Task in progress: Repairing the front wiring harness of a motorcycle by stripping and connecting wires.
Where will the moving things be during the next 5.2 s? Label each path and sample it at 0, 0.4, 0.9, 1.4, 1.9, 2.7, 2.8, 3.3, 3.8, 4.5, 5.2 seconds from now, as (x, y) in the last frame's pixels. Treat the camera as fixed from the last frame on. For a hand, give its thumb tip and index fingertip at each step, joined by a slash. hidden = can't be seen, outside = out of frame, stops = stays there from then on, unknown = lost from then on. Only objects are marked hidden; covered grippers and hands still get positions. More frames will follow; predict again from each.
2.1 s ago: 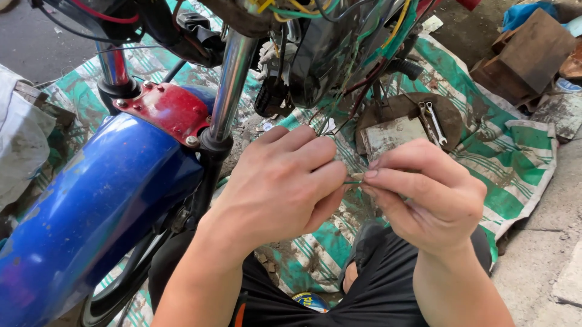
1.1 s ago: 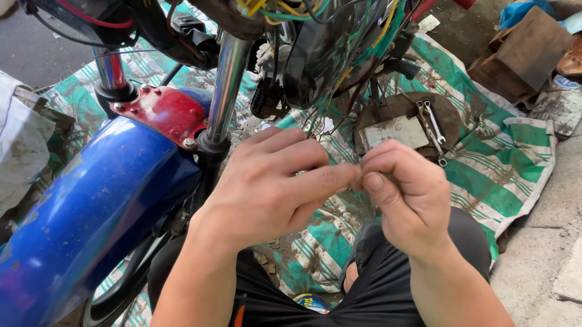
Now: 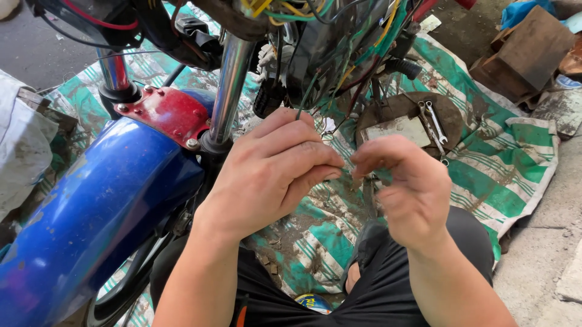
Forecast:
long dark green harness wire: (301, 107) (305, 113) (296, 107) (298, 108) (302, 90) (310, 110) (310, 113) (306, 114) (292, 104) (306, 113) (305, 125)
small bulb socket with green and beige leads: hidden hidden hidden hidden (330, 165) (343, 164) (352, 175) (352, 174) (354, 189) (354, 188) (365, 213)
left hand: (340, 166)/(339, 161) (341, 171)/(339, 162) (336, 163)/(331, 157) (320, 170)/(322, 157) (313, 162)/(317, 158) (350, 179)/(358, 135) (345, 178)/(360, 146) (341, 172)/(344, 166) (330, 157)/(334, 145) (339, 166)/(331, 164) (342, 177)/(351, 168)
right hand: (381, 185)/(366, 167) (359, 180)/(355, 182) (340, 184)/(359, 166) (367, 179)/(360, 181) (331, 194)/(326, 187) (377, 162)/(365, 155) (374, 167)/(364, 154) (364, 182)/(359, 174) (366, 174)/(365, 170) (358, 182)/(357, 174) (361, 184)/(353, 183)

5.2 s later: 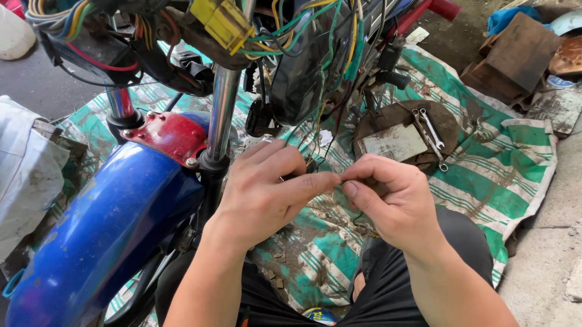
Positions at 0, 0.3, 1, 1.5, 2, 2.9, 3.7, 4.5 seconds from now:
long dark green harness wire: (290, 135) (288, 134) (273, 144) (268, 141) (270, 141) (269, 141) (261, 139) (258, 138)
small bulb socket with green and beige leads: (353, 214) (348, 212) (419, 192) (412, 188) (409, 192) (407, 193) (410, 190) (411, 189)
left hand: (328, 182)/(335, 173) (321, 182)/(321, 171) (243, 185)/(274, 183) (267, 214)/(270, 197) (271, 217)/(274, 204) (272, 219)/(275, 205) (265, 219)/(268, 203) (261, 216)/(263, 200)
right hand: (349, 188)/(342, 187) (351, 188)/(346, 186) (463, 141)/(457, 129) (454, 141)/(450, 131) (449, 143)/(445, 133) (447, 144)/(445, 133) (452, 143)/(449, 132) (456, 140)/(453, 129)

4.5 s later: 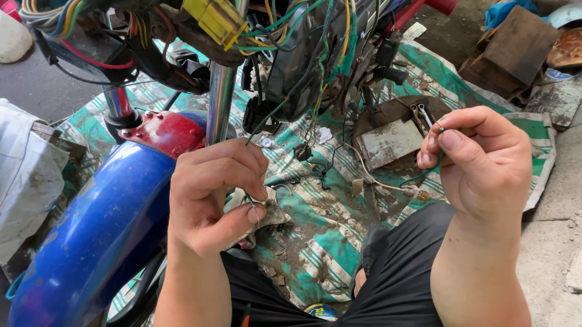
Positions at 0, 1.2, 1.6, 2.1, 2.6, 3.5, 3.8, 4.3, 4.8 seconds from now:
long dark green harness wire: (252, 137) (254, 137) (256, 139) (272, 144) (282, 143) hidden hidden hidden hidden
small bulb socket with green and beige leads: (406, 186) (386, 186) (387, 188) (369, 202) (378, 214) (370, 178) (357, 168) (356, 154) (346, 168)
light green harness wire: (321, 67) (321, 67) (321, 67) (321, 67) (321, 67) (321, 67) (321, 67) (321, 67) (342, 91)
left hand: (256, 215)/(258, 199) (256, 218)/(259, 203) (259, 221)/(261, 206) (271, 228)/(277, 211) (277, 236)/(287, 216) (337, 240)/(358, 223) (343, 236)/(363, 220) (302, 111)/(295, 68) (339, 123)/(339, 96)
right hand: (450, 136)/(447, 126) (444, 132)/(439, 120) (444, 135)/(436, 123) (425, 147)/(421, 135) (434, 151)/(428, 121) (421, 136)/(418, 117) (370, 135)/(367, 107) (386, 119)/(397, 92) (368, 134)/(384, 104)

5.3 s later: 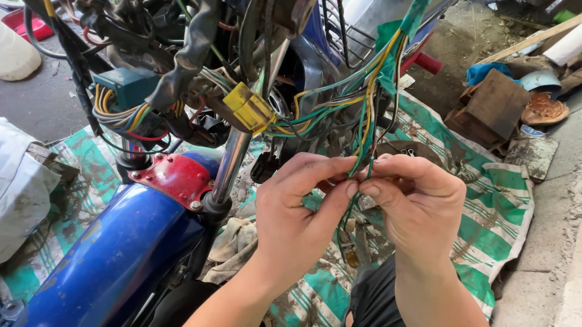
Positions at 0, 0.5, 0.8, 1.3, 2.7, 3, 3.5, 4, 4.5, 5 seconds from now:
long dark green harness wire: hidden (340, 247) (340, 247) (340, 247) (340, 247) (340, 247) (340, 247) (355, 199) (372, 147) (368, 160)
small bulb socket with green and beige leads: (347, 225) (352, 228) (356, 222) (355, 223) (347, 220) (344, 221) (344, 213) (340, 221) (357, 210) (362, 216)
light green harness wire: (357, 162) (359, 164) (342, 143) (327, 142) (354, 164) (354, 163) (353, 161) (335, 172) (322, 182) (331, 185)
left hand: (350, 189)/(351, 162) (349, 190)/(358, 165) (343, 172)/(340, 161) (321, 154)/(333, 161) (341, 181)/(350, 159) (343, 181)/(351, 158) (341, 183)/(354, 152) (312, 191)/(324, 151) (298, 203)/(308, 167) (308, 213)/(322, 194)
right hand: (366, 191)/(383, 166) (363, 196)/(380, 174) (371, 193)/(390, 173) (377, 189)/(397, 170) (357, 194)/(369, 177) (352, 192)/(365, 177) (356, 189)/(362, 171) (364, 181)/(369, 161) (391, 164)/(397, 153) (386, 164)/(390, 154)

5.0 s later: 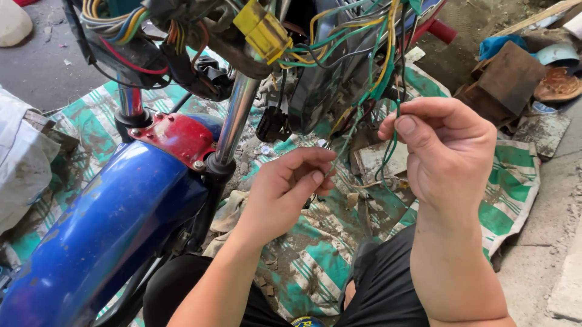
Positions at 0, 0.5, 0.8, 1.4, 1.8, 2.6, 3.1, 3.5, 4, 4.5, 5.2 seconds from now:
long dark green harness wire: (403, 86) (409, 98) (409, 98) (413, 99) (411, 103) (398, 112) (356, 156) (333, 163) (300, 151) (325, 148) (303, 136)
small bulb socket with green and beige leads: (377, 176) (385, 178) (386, 179) (397, 176) (399, 176) (393, 186) (350, 196) (352, 191) (408, 175) (364, 198) (373, 198)
light green harness wire: (346, 144) (341, 134) (337, 130) (336, 123) (333, 125) (331, 116) (378, 70) stops
left hand: (319, 177)/(334, 158) (309, 172)/(323, 154) (307, 172)/(317, 150) (298, 170)/(308, 149) (298, 171)/(306, 149) (296, 170)/(301, 146) (333, 196)/(307, 155) (344, 201)/(323, 183) (297, 183)/(303, 176) (328, 184)/(329, 171) (311, 187)/(299, 162)
right hand: (405, 121)/(410, 109) (428, 125)/(428, 112) (434, 129)/(433, 115) (458, 122)/(450, 109) (454, 120)/(445, 107) (426, 145)/(420, 132) (368, 164)/(368, 154) (362, 173)/(364, 160) (437, 143)/(430, 123) (388, 189)/(385, 181) (404, 186)/(407, 174)

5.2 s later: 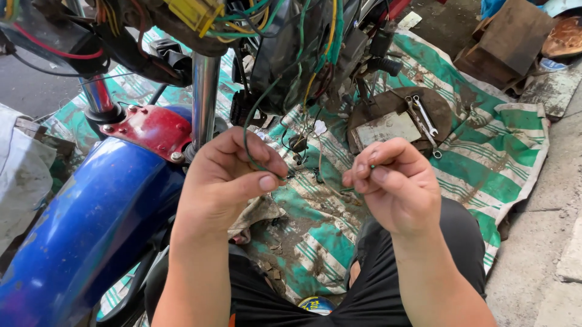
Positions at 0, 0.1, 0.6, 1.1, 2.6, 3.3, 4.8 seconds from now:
long dark green harness wire: (246, 132) (239, 133) (279, 147) (277, 136) (255, 124) (275, 132) (293, 127)
small bulb socket with green and beige leads: (344, 190) (351, 189) (336, 190) (344, 187) (363, 174) (339, 188) (329, 179)
left hand: (271, 184)/(257, 159) (262, 185)/(249, 158) (312, 195)/(294, 180) (312, 186)/(293, 167) (297, 175)/(274, 159) (315, 178)/(292, 165) (324, 179)/(322, 150)
right hand: (377, 174)/(377, 160) (387, 172)/(387, 158) (363, 182)/(360, 170) (373, 170)/(373, 159) (431, 127)/(433, 113) (370, 158)/(367, 145) (340, 181)/(338, 175)

